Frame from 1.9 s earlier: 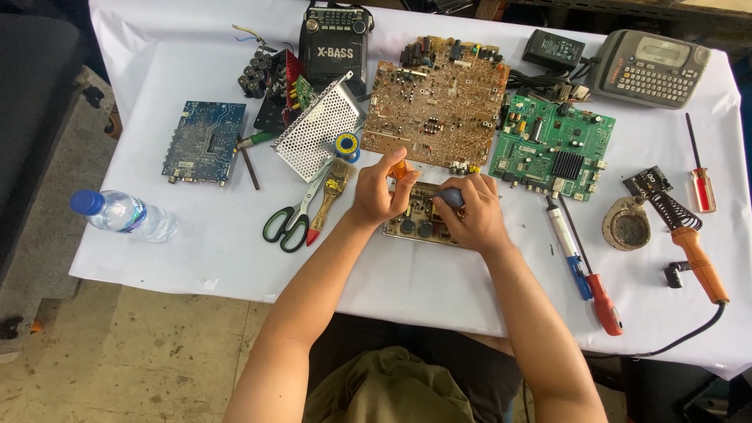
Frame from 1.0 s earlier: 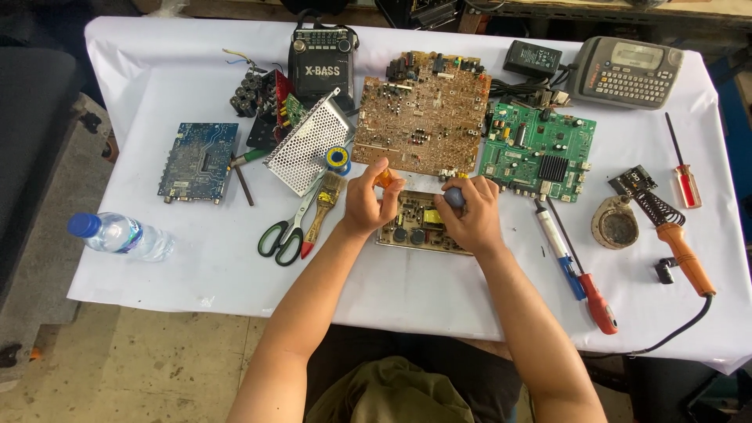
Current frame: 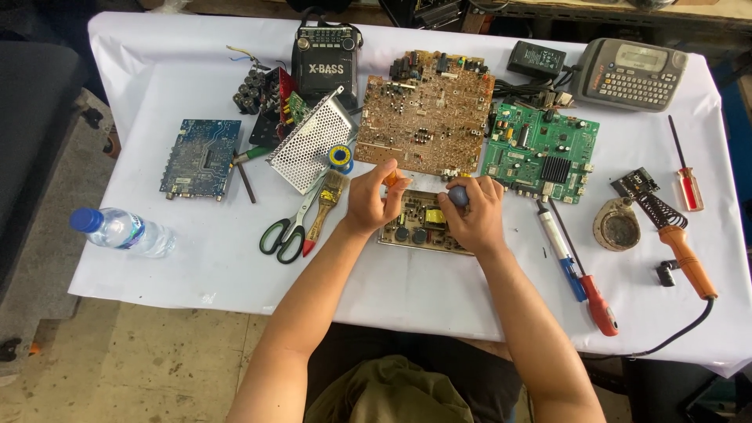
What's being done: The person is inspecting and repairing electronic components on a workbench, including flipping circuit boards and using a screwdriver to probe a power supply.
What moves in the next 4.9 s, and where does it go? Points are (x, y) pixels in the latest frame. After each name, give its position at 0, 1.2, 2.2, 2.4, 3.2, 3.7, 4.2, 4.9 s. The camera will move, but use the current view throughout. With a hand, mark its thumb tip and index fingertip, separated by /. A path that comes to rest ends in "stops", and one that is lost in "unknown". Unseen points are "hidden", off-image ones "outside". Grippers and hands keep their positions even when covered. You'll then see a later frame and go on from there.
orange-handled screwdriver: (391, 180) (390, 171) (388, 173) (384, 174) (385, 167) (387, 164) (387, 165) (390, 170)
grey-blue-handled screwdriver: (457, 196) (473, 195) (481, 194) (488, 195) (493, 191) (474, 203) (466, 205) (474, 204)
left hand: (407, 181)/(396, 162) (401, 175)/(396, 155) (399, 174)/(384, 162) (401, 175)/(386, 159) (399, 169)/(386, 152) (388, 171)/(390, 152) (380, 170)/(387, 149) (395, 175)/(391, 161)
right hand: (442, 194)/(451, 190) (455, 193)/(464, 188) (465, 190)/(473, 188) (471, 190)/(479, 188) (476, 185)/(484, 185) (457, 207)/(460, 198) (452, 208)/(456, 198) (447, 193)/(459, 198)

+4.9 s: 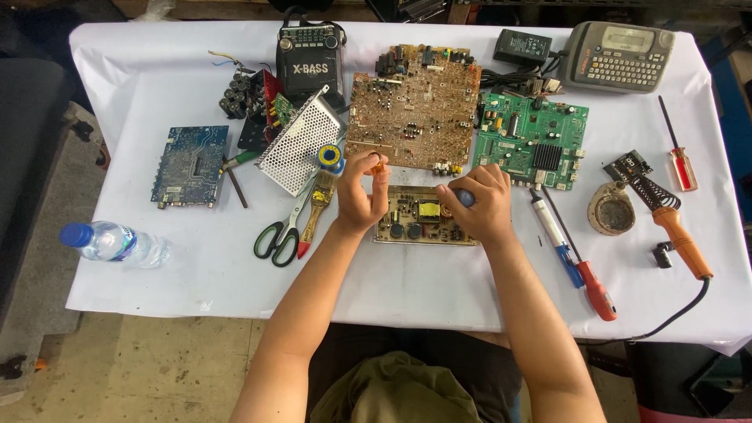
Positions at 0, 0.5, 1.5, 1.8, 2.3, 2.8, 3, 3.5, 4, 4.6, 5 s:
orange-handled screwdriver: (377, 168) (378, 167) (383, 176) (384, 170) (382, 163) (381, 184) (381, 180) stops
grey-blue-handled screwdriver: (465, 197) (459, 193) (466, 186) (464, 192) (430, 196) (427, 200) (432, 198) (422, 202) (422, 205) (414, 211) (416, 212)
left hand: (383, 172)/(378, 159) (378, 171)/(377, 155) (402, 179)/(386, 158) (396, 172)/(389, 154) (396, 169)/(373, 144) (401, 184)/(394, 173) (400, 182)/(392, 166) stops
right hand: (438, 188)/(450, 193) (434, 197)/(452, 174) (459, 178)/(452, 172) (452, 197)/(459, 176) (419, 204)/(426, 183) (419, 206)/(424, 185) (425, 205)/(426, 185) (415, 208)/(418, 190) (413, 212)/(416, 198) (404, 216)/(405, 202) (408, 216)/(407, 202)

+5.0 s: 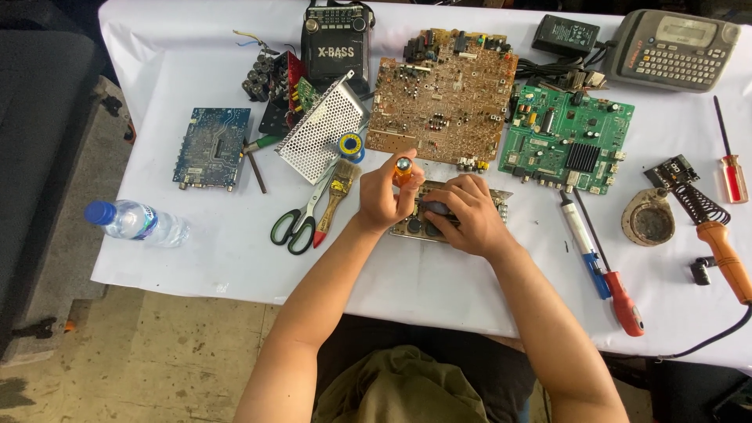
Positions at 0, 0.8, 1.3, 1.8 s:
grey-blue-handled screwdriver: (436, 208) (438, 208) (453, 204) (450, 205)
right hand: (426, 211)/(427, 197) (427, 212)/(429, 196) (438, 208)/(444, 193) (438, 210)/(442, 195)

